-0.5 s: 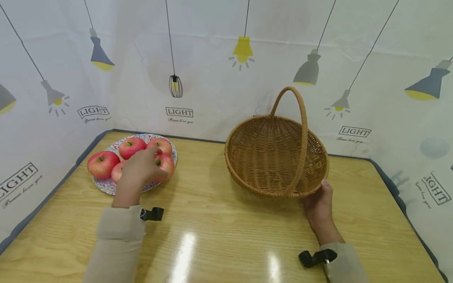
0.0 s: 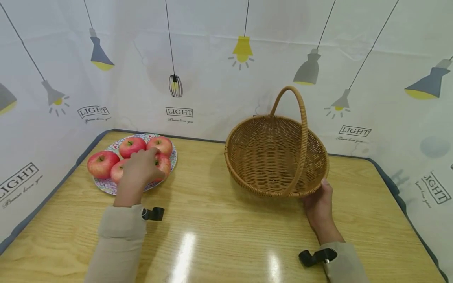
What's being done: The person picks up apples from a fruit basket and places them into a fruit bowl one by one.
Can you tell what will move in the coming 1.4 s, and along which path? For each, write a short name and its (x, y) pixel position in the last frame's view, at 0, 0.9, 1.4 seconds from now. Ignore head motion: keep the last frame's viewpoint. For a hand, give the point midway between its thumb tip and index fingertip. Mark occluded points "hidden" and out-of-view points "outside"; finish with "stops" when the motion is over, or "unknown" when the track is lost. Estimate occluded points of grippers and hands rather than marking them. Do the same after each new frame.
left hand: (165, 161) (165, 159) (171, 149)

